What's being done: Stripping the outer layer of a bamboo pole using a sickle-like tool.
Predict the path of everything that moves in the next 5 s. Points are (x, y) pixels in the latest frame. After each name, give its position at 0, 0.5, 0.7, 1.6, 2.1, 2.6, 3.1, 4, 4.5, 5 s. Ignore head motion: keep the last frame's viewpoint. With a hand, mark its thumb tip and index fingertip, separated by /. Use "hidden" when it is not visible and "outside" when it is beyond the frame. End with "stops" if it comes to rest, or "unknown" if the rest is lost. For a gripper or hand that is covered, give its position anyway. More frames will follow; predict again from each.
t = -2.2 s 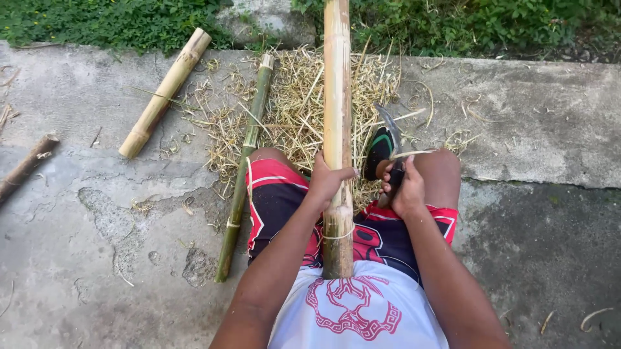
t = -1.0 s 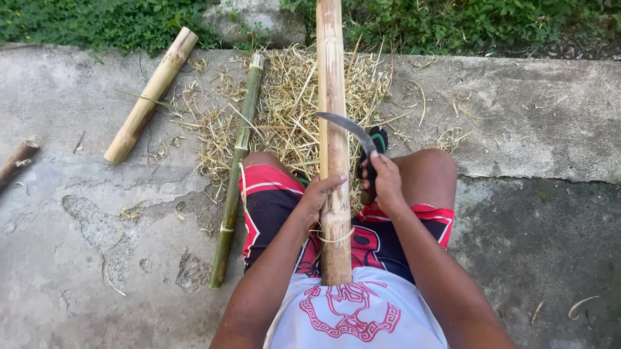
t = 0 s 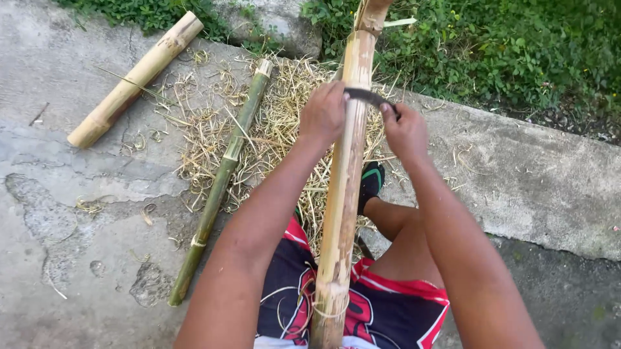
curved sickle with dark handle: (378, 101) (370, 31) (369, 33) (367, 87) (366, 140) (355, 243) (351, 286) (377, 55) (374, 54) (369, 106)
left hand: (348, 94)/(342, 80) (337, 27)/(337, 28) (336, 28)/(336, 30) (333, 80)/(333, 86) (326, 130)/(329, 135) (316, 233)/(315, 236) (311, 279)/(308, 278) (343, 47)/(341, 52) (344, 45)/(340, 44) (336, 96)/(333, 99)
right hand: (384, 105)/(388, 123) (375, 32)/(388, 49) (373, 37)/(384, 51) (372, 91)/(378, 103) (369, 145)/(377, 158) (358, 245)/(370, 253) (356, 290)/(363, 292) (384, 57)/(390, 76) (381, 57)/(382, 70) (375, 110)/(377, 125)

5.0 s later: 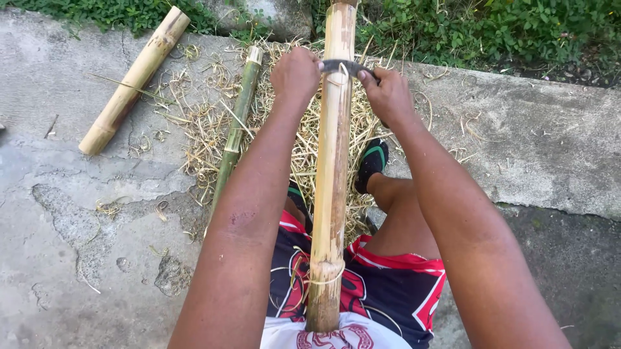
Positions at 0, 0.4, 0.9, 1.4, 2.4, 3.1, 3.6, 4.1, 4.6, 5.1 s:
curved sickle with dark handle: (356, 70) (355, 124) (352, 182) (347, 257) (341, 255) (351, 158) (357, 28) (357, 24) (357, 57) (357, 100)
left hand: (320, 63)/(318, 66) (316, 115)/(316, 119) (318, 176)/(316, 179) (308, 257)/(308, 257) (336, 211)/(325, 216) (319, 140)/(306, 128) (323, 23)/(320, 26) (325, 11)/(316, 12) (325, 48)/(319, 50) (325, 90)/(315, 98)
right hand: (362, 73)/(367, 90) (360, 129)/(362, 138) (359, 187)/(364, 188) (355, 260)/(365, 262) (339, 260)/(345, 258) (358, 163)/(362, 175) (366, 33)/(369, 51) (363, 28)/(365, 45) (362, 61)/(364, 76) (361, 104)/(365, 117)

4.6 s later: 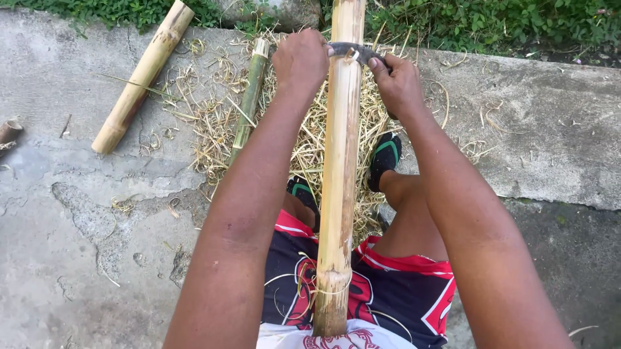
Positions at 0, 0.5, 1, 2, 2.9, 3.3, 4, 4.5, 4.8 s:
curved sickle with dark handle: (366, 55) (366, 103) (361, 165) (361, 261) (357, 262) (363, 150) (368, 18) (369, 25) (368, 35)
left hand: (331, 48)/(324, 49) (331, 94)/(321, 102) (325, 162)/(319, 163) (357, 248)/(335, 237) (312, 239)/(296, 212) (327, 144)/(323, 144) (333, 3)/(325, 2) (332, 3)/(323, 5) (332, 26)/(322, 27)
right hand: (371, 60)/(374, 75) (370, 108)/(375, 120) (366, 168)/(374, 177) (358, 267)/(371, 273) (366, 274)/(375, 275) (369, 155)/(368, 158) (374, 22)/(376, 42) (373, 29)/(372, 50) (373, 41)/(371, 58)

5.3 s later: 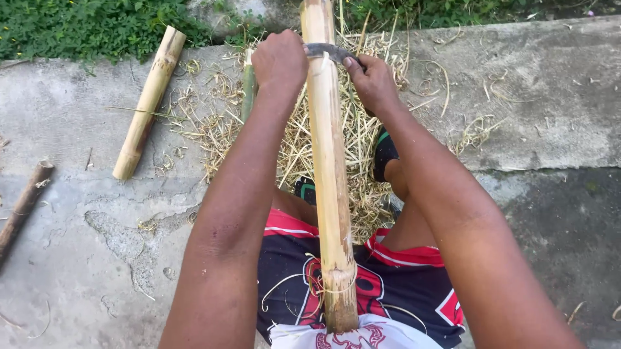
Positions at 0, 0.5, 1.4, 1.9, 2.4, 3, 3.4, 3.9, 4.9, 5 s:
long pale bamboo pole: (329, 160) (329, 160) (329, 160) (329, 160) (329, 160) (340, 174) (338, 176) (336, 163) stops
curved sickle with dark handle: (341, 55) (346, 54) (348, 111) (354, 195) (363, 279) (399, 216) (375, 160) (336, 28) (331, 20) (334, 49)
left hand: (302, 48)/(295, 55) (307, 48)/(298, 52) (312, 106)/(307, 110) (315, 192)/(312, 194) (316, 279)/(315, 276) (344, 222)/(348, 213) (347, 239)/(303, 208) (295, 25)/(292, 34) (288, 25)/(292, 30) (286, 56)/(295, 64)
right hand: (347, 60)/(351, 77) (349, 58)/(353, 76) (353, 115)/(359, 127) (358, 196)/(365, 198) (370, 278)/(378, 278) (417, 238)/(401, 251) (387, 174)/(386, 190) (346, 33)/(355, 53) (338, 23)/(356, 45) (340, 50)/(357, 71)

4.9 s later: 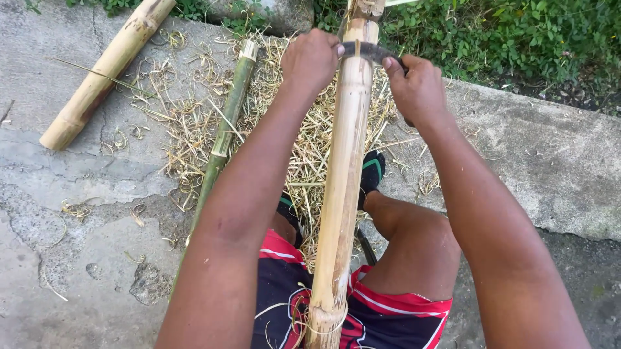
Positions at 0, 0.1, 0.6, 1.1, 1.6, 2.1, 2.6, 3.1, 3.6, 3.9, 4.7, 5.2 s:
curved sickle with dark handle: (380, 55) (378, 81) (381, 45) (377, 40) (373, 72) (374, 87) (370, 111) (370, 168) (366, 240) (357, 307) (378, 96) (380, 30)
left hand: (341, 47)/(340, 52) (332, 73)/(334, 82) (344, 36)/(341, 44) (345, 24)/(335, 22) (338, 66)/(329, 64) (342, 76)/(330, 79) (342, 96)/(330, 101) (338, 158)/(328, 163) (330, 237)/(325, 236) (310, 315)/(307, 311) (348, 81)/(337, 86) (346, 9)/(335, 11)
right hand: (388, 61)/(394, 83) (386, 84)/(391, 105) (388, 51)/(389, 69) (385, 43)/(387, 63) (381, 79)/(381, 95) (379, 94)/(381, 109) (378, 115)/(381, 134) (376, 173)/(382, 185) (372, 244)/(379, 249) (362, 309)/(371, 310) (384, 101)/(383, 118) (387, 37)/(385, 58)

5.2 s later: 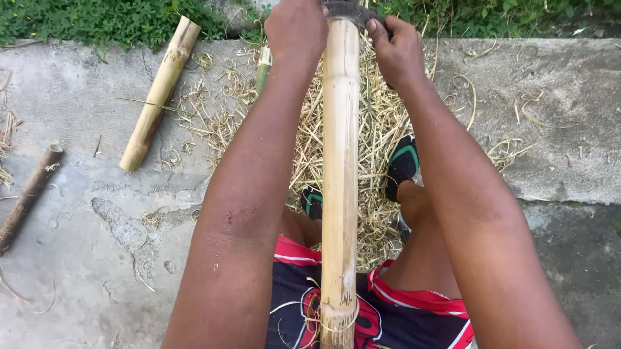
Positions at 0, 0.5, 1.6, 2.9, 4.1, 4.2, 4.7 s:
curved sickle with dark handle: (363, 16) (362, 46) (366, 66) (366, 112) (370, 259) (374, 209) (366, 151)
left hand: (320, 6)/(310, 10) (317, 34)/(309, 40) (325, 48)/(310, 47) (334, 98)/(319, 96) (327, 264)/(323, 260) (326, 206)/(322, 214) (327, 142)/(318, 143)
right hand: (370, 23)/(377, 44) (369, 51)/(370, 68) (371, 69)/(372, 89) (376, 122)/(375, 139) (374, 259)/(386, 263) (378, 211)/(385, 214) (372, 156)/(378, 168)

